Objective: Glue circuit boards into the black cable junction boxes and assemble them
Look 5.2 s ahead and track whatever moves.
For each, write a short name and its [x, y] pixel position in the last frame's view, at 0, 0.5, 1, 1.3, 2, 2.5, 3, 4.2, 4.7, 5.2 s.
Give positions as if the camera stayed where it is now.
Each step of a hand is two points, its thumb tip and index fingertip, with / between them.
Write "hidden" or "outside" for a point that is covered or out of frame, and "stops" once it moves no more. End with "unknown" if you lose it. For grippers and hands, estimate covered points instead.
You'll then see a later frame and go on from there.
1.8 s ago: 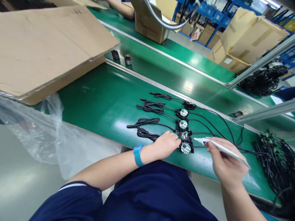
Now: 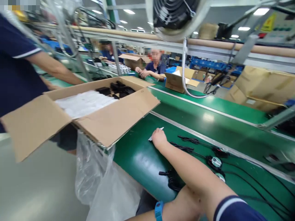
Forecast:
black cabled junction box with circuit board: [235, 220] [236, 220] outside outside outside outside outside outside stops
right hand: [156, 134]/[156, 133] [257, 204]/[249, 201] outside outside outside outside outside outside outside outside

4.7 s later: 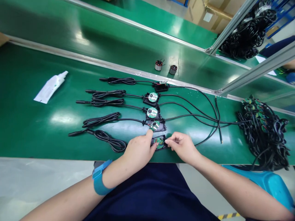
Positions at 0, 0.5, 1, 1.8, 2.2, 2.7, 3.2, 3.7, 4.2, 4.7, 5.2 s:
left hand: [154, 143]/[151, 137] [155, 143]/[151, 137] [155, 143]/[152, 137] [147, 144]/[147, 147] [151, 144]/[150, 148] [141, 148]/[146, 149] [154, 144]/[151, 147] [153, 140]/[148, 146] [145, 125]/[144, 124] [153, 126]/[150, 121] [152, 126]/[152, 121]
right hand: [166, 140]/[169, 144] [166, 141]/[170, 146] [165, 143]/[169, 144] [161, 145]/[165, 140] [162, 145]/[164, 139] [160, 144]/[165, 139] [154, 144]/[163, 136] [161, 135]/[168, 133] [166, 124]/[165, 126] [170, 131]/[169, 134] [167, 134]/[169, 138]

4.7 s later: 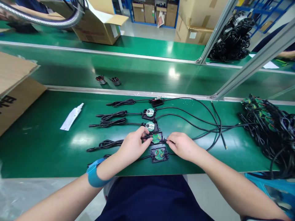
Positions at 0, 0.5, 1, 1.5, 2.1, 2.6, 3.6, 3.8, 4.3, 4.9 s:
left hand: [151, 139]/[149, 135] [152, 139]/[150, 134] [153, 138]/[151, 133] [153, 140]/[152, 135] [153, 141]/[151, 138] [153, 142]/[151, 138] [153, 142]/[151, 136] [153, 143]/[150, 136] [151, 142]/[148, 148] [151, 143]/[145, 148]
right hand: [168, 142]/[167, 145] [166, 145]/[168, 149] [163, 144]/[166, 150] [163, 145]/[165, 150] [171, 149]/[166, 150] [166, 139]/[167, 145] [159, 143]/[164, 140] [158, 144]/[163, 137] [158, 144]/[162, 137] [156, 145]/[161, 137]

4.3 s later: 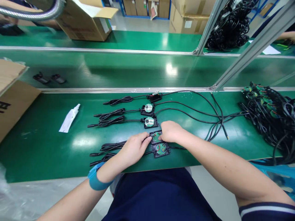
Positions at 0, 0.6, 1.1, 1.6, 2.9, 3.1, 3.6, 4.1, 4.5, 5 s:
left hand: [151, 137]/[148, 143] [151, 138]/[145, 144] [155, 140]/[144, 143] [145, 133]/[142, 136] [149, 122]/[145, 123] [149, 123]/[145, 123] [148, 123]/[145, 118] stops
right hand: [159, 139]/[162, 132] [157, 140]/[161, 132] [153, 137]/[160, 131] [156, 128]/[163, 126] [158, 133]/[157, 133] [158, 132]/[157, 132] [158, 128]/[157, 130] [157, 128]/[158, 128] [158, 121]/[159, 124] [156, 123]/[158, 125]

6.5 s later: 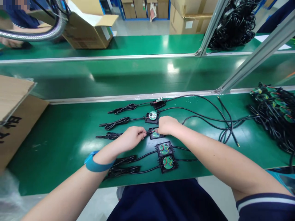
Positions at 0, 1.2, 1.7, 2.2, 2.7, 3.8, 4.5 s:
left hand: [147, 133]/[145, 138] [151, 133]/[146, 135] [143, 125]/[144, 123] [141, 116]/[142, 115] [150, 113]/[145, 117] [153, 118]/[148, 114] [153, 120]/[148, 119]
right hand: [156, 133]/[159, 126] [150, 135]/[159, 127] [161, 119]/[163, 117] [162, 114]/[160, 115] [160, 121]/[161, 125] [158, 123]/[159, 127] [161, 120]/[161, 122]

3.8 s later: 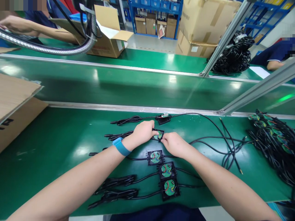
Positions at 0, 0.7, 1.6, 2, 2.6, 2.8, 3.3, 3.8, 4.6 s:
black cabled junction box with circuit board: [158, 135] [159, 137] [159, 140] [159, 140] [159, 140] [160, 140] [158, 140] [156, 142] [156, 143]
left hand: [157, 133]/[153, 129] [157, 136]/[152, 135] [156, 140]/[153, 137] [157, 142]/[154, 138] [158, 143]/[155, 137] [158, 142]/[155, 137] [156, 147]/[154, 140] [156, 150]/[154, 141] [154, 148]/[152, 140]
right hand: [162, 140]/[163, 145] [165, 137]/[165, 140] [168, 137]/[167, 140] [168, 138]/[168, 142] [166, 140]/[163, 138] [164, 144]/[161, 140] [159, 143]/[161, 143] stops

